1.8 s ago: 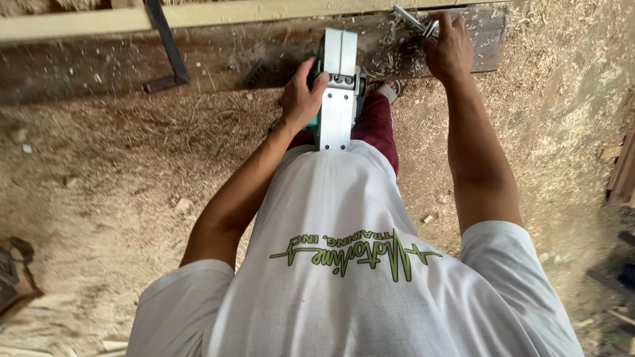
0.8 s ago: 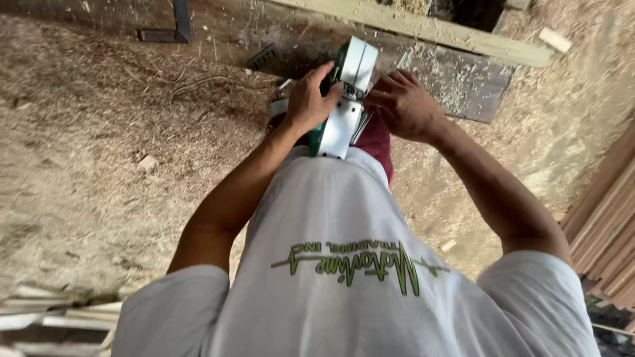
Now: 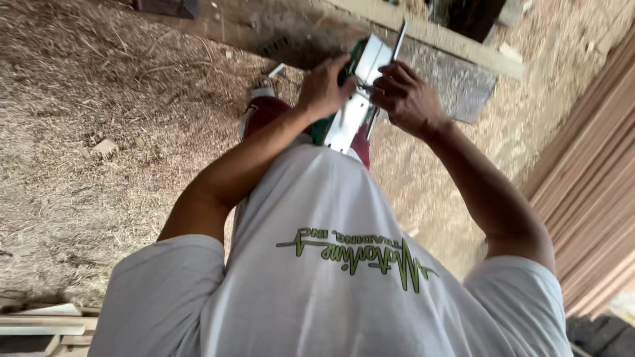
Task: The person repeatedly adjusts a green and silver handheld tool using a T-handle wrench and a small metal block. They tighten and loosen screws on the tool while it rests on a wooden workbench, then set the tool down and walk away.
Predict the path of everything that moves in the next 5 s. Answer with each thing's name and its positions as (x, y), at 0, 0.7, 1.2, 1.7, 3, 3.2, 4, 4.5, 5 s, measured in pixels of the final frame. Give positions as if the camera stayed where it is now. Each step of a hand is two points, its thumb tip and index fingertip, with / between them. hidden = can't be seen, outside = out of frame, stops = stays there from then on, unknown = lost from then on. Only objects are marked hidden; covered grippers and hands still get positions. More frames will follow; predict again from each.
metal T-handle wrench: (384, 83) (373, 95) (376, 94) (371, 98) (380, 88) (380, 91) (376, 91) (434, 104) (419, 115)
left hand: (355, 84)/(346, 61) (357, 101)/(369, 84) (365, 83)/(371, 83) (357, 100)/(367, 90) (364, 99)/(368, 91) (365, 100)/(371, 90) (355, 91)/(361, 84) (367, 89)/(366, 86) (369, 90)/(366, 94)
right hand: (383, 100)/(369, 102) (379, 82)/(369, 96) (372, 110)/(385, 85) (378, 103)/(392, 84) (369, 94)/(368, 113) (377, 104)/(383, 100) (375, 88)/(372, 85) (440, 93)/(434, 85) (418, 109)/(415, 102)

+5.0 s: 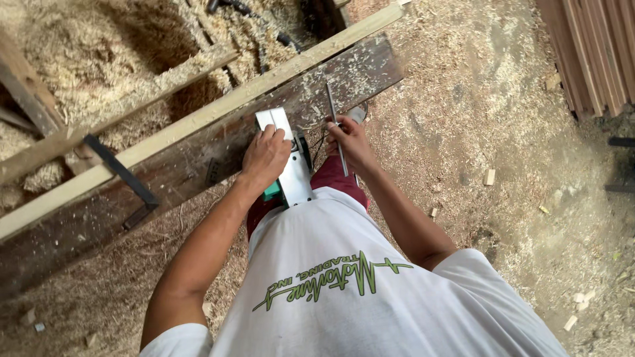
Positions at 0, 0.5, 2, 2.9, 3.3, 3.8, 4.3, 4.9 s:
metal T-handle wrench: (336, 127) (335, 129) (331, 131) (323, 129) (315, 124) (309, 128) (310, 133) (289, 142)
left hand: (281, 150)/(282, 154) (278, 149)/(281, 151) (277, 149)/(279, 153) (276, 150)/(277, 150) (278, 149)/(279, 149) (283, 147)/(283, 145) (283, 149)/(286, 148) (272, 148)/(255, 140)
right hand: (330, 124)/(325, 121) (329, 126)/(326, 124) (326, 129)/(323, 125) (321, 127)/(318, 127) (313, 128)/(312, 125) (308, 135)/(306, 129) (310, 140)/(305, 133) (294, 152)/(287, 161)

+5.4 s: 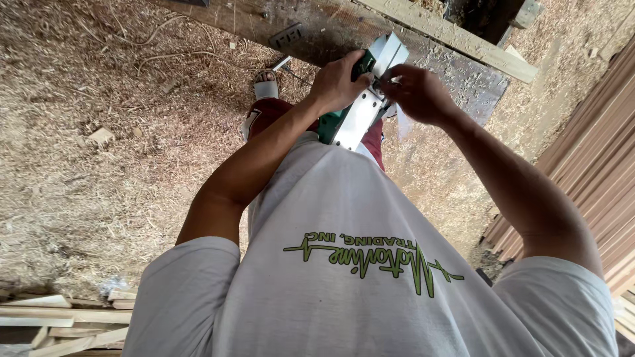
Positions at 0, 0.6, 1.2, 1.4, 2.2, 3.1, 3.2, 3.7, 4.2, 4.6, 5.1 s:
metal T-handle wrench: (389, 85) (391, 92) (389, 90) (388, 89) (388, 89) (394, 87) (393, 84) (400, 87) (392, 89) (392, 98) (391, 95)
left hand: (369, 78)/(360, 59) (370, 77)/(362, 65) (370, 76)/(362, 65) (371, 78)/(363, 69) (371, 78)/(362, 71) (372, 78)/(362, 72) (371, 77)/(363, 71) (370, 78)/(360, 68) (374, 76)/(365, 64) (375, 78)/(368, 63) (369, 78)/(362, 59)
right hand: (384, 85)/(383, 81) (387, 96)/(375, 98) (384, 94)/(377, 86) (390, 82)/(383, 81) (386, 92)/(378, 84) (398, 100)/(382, 105) (400, 100)/(381, 105) (402, 83)/(392, 81) (386, 94)/(367, 99) (395, 79)/(387, 88) (389, 99)/(383, 99)

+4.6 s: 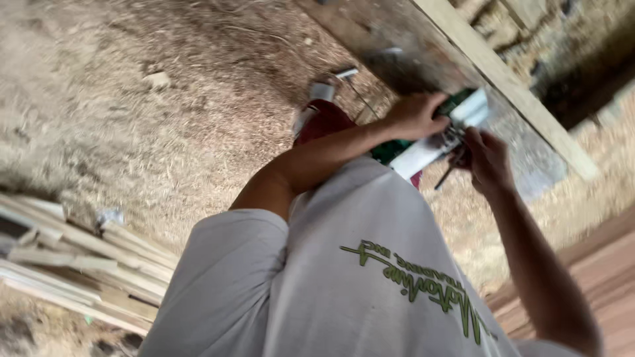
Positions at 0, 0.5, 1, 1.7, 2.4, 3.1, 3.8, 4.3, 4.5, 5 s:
metal T-handle wrench: (460, 147) (462, 145) (463, 132) (464, 137) (461, 136) (463, 141) (463, 136) (463, 140) stops
left hand: (450, 123)/(447, 107) (445, 120)/(443, 101) (448, 120)/(441, 108) (446, 121)/(443, 105) (446, 126)/(442, 108) (446, 125)/(444, 96) (448, 125)/(439, 107) (447, 127)/(444, 98) (448, 126)/(443, 95) (449, 123)/(448, 93)
right hand: (471, 131)/(459, 136) (459, 147)/(453, 145) (467, 156)/(446, 149) (455, 143)/(453, 140) (458, 129)/(451, 132) (446, 149)/(444, 147) (442, 159)/(441, 139) (431, 161)/(441, 145) (429, 154)/(441, 141) (428, 150)/(445, 144)

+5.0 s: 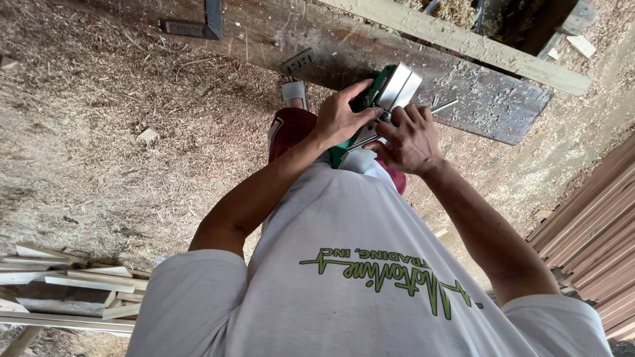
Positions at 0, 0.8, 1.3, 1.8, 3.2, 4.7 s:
metal T-handle wrench: (399, 123) (451, 99) stops
left hand: (381, 109)/(372, 77) (371, 105)/(370, 79) (370, 105)/(365, 77) (302, 75)/(298, 70) (368, 101)/(366, 105) (371, 108)/(360, 100)
right hand: (366, 145)/(383, 131) (438, 100)/(449, 92) (409, 120)/(413, 103) (409, 108)/(403, 105) (398, 119)/(409, 113) (403, 117)/(404, 107)

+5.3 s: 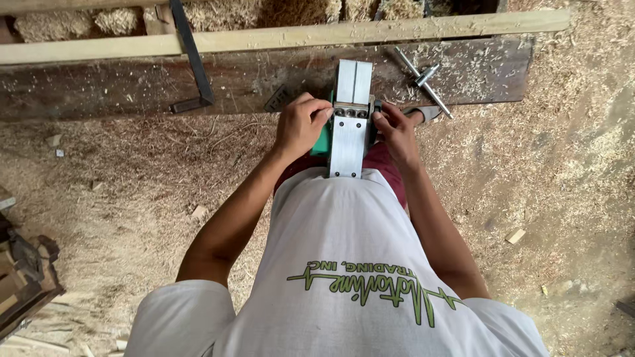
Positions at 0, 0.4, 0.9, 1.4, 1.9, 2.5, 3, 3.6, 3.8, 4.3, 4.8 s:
small slotted metal blade plate: (279, 99) (279, 99) (279, 102) (278, 104) (337, 109) (355, 106) stops
left hand: (328, 111)/(326, 107) (333, 115)/(330, 113) (288, 98)/(285, 97) (276, 110)/(266, 108) (331, 124)/(329, 104) (342, 102)/(338, 98) (339, 108)/(333, 106) stops
right hand: (376, 114)/(384, 101) (376, 116)/(382, 103) (377, 119)/(377, 106) (384, 105)/(391, 92) (343, 120)/(343, 111) (371, 106)/(369, 100) (371, 114)/(369, 109) (369, 115)/(370, 111) (373, 114)/(380, 107) (371, 114)/(371, 112) (372, 114)/(373, 113)

